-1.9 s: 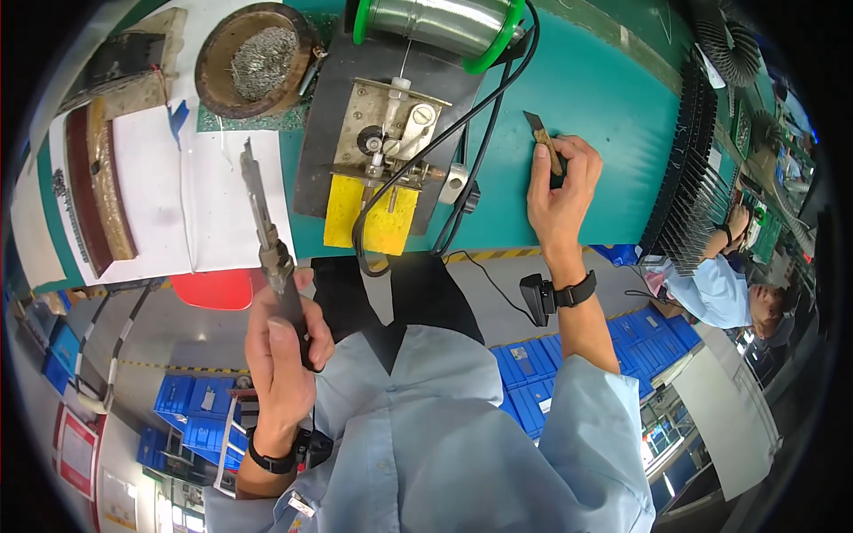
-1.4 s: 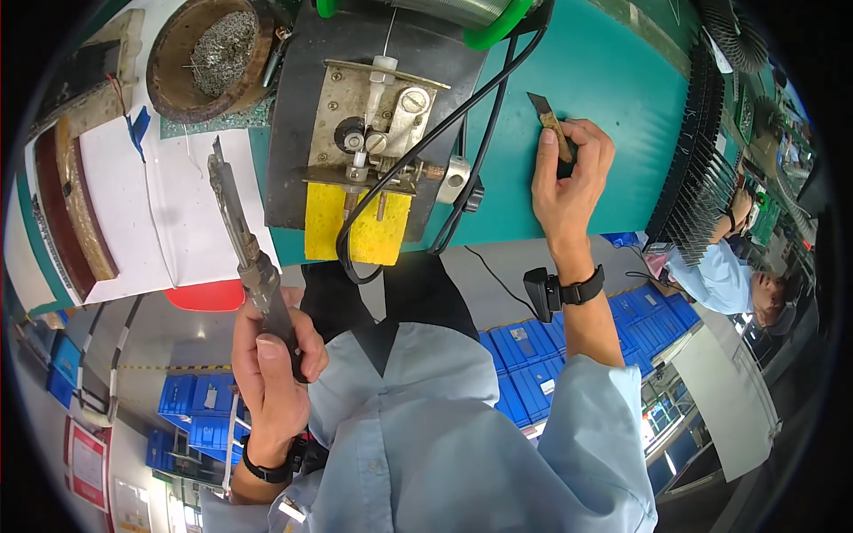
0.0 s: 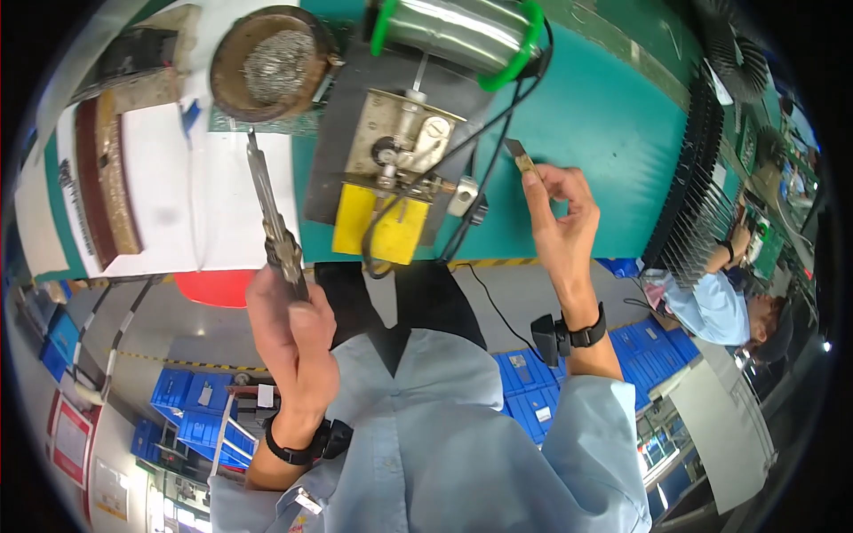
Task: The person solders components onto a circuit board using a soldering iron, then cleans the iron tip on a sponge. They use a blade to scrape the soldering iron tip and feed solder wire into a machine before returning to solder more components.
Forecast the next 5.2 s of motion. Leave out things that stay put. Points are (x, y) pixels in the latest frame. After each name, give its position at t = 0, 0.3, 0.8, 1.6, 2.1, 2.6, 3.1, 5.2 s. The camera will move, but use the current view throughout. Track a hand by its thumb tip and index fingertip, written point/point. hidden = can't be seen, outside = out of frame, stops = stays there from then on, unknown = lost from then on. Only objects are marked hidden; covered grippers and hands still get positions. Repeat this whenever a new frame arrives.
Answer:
black-handled soldering iron: (284, 253) (231, 172) (234, 112) (240, 160) (226, 76) (256, 69) stops
tape-wrapped scraping blade: (522, 160) (518, 160) (498, 170) (500, 168) (507, 168) (507, 169) (566, 158) hidden
left hand: (311, 302)/(299, 262) (235, 220)/(241, 189) (235, 166)/(249, 142) (234, 216)/(253, 181) (250, 126)/(225, 112) (276, 153)/(231, 124) (428, 247)/(389, 218) (424, 251)/(402, 219)
right hand: (535, 178)/(538, 173) (524, 180)/(528, 175) (511, 190)/(519, 174) (509, 189)/(525, 173) (508, 189)/(524, 176) (507, 186)/(522, 183) (559, 168)/(579, 152) (506, 101)/(516, 97)

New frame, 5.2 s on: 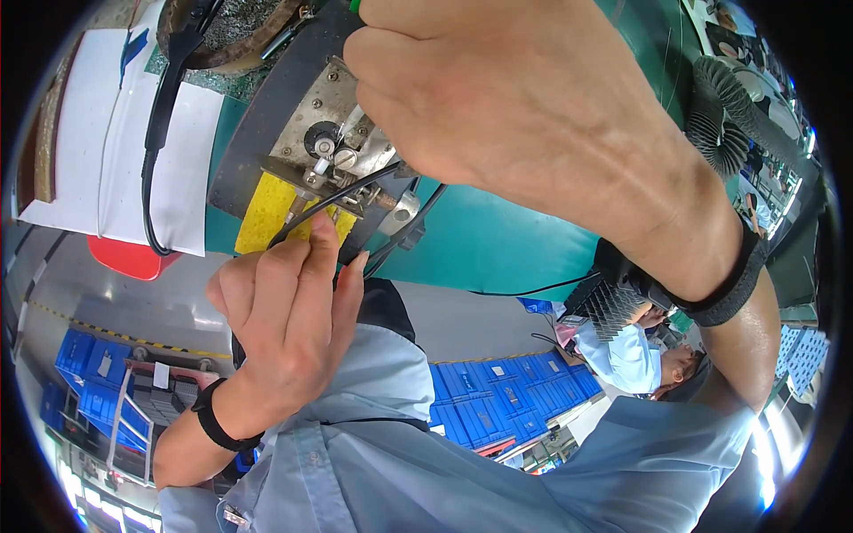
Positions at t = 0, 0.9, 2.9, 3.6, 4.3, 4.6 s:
black-handled soldering iron: (183, 45) (183, 45) (183, 45) (183, 45) (147, 2) (113, 55)
left hand: (341, 265)/(324, 223) (344, 266)/(327, 219) (348, 263)/(329, 222) (233, 248)/(181, 188) (102, 73)/(155, 102) (75, 127)/(145, 123)
right hand: (491, 115)/(507, 114) (485, 96)/(495, 89) (484, 107)/(502, 100) (472, 101)/(492, 92) (468, 100)/(499, 107) (476, 116)/(502, 112)

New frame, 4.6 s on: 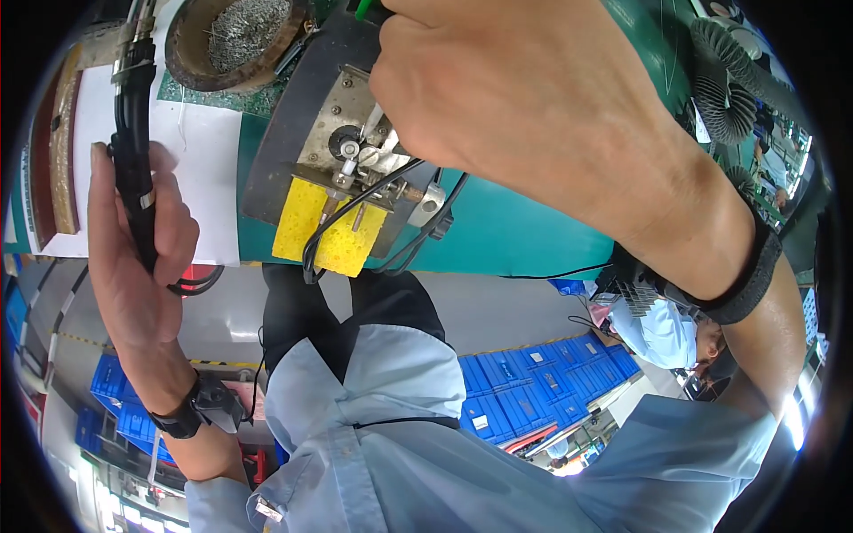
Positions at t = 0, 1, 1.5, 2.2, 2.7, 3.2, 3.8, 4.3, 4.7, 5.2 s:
black-handled soldering iron: (133, 87) (171, 134) (183, 142) (187, 144) (190, 148) (192, 152) (176, 98) (229, 18) (223, 30) (223, 30)
left hand: (100, 157)/(173, 147) (145, 199)/(203, 182) (160, 209)/(214, 192) (162, 212)/(216, 195) unknown
right hand: (492, 110)/(516, 104) (510, 119)/(531, 108) (522, 121)/(541, 106) (524, 121)/(543, 107) (534, 120)/(551, 102) (526, 114)/(543, 96) (499, 110)/(508, 85) (459, 79)/(503, 114) (453, 76)/(496, 105) (454, 81)/(488, 103)

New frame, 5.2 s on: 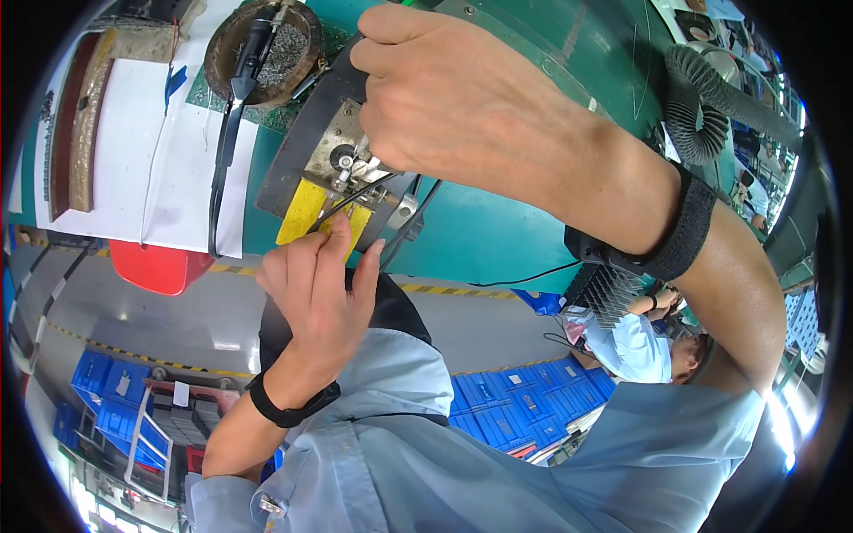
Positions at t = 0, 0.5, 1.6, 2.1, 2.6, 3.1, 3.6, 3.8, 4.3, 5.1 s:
green spool of solder wire: (393, 32) (393, 32) (393, 32) (416, 40) (474, 11) (478, 22) (482, 22) (496, 23) (499, 22) (478, 17)
right hand: (422, 111)/(447, 128) (426, 132)/(437, 141) (527, 158)/(541, 147) (414, 66)/(449, 31) (455, 24)/outside (474, 38)/outside (466, 22)/outside (476, 36)/(482, 1) (473, 43)/(468, 6) (462, 32)/outside

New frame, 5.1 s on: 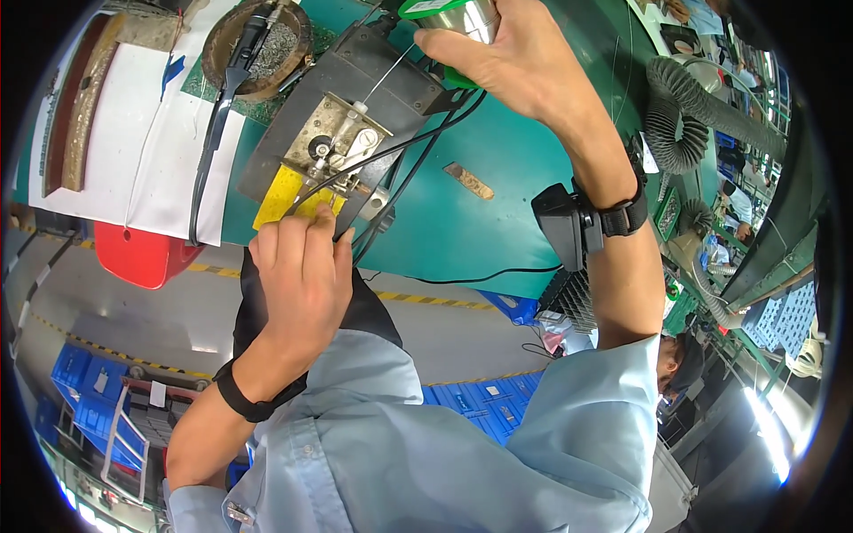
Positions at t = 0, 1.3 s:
left hand: (342, 240)/(331, 206) (334, 237)/(316, 187)
right hand: (439, 32)/(445, 4) (447, 41)/(465, 22)

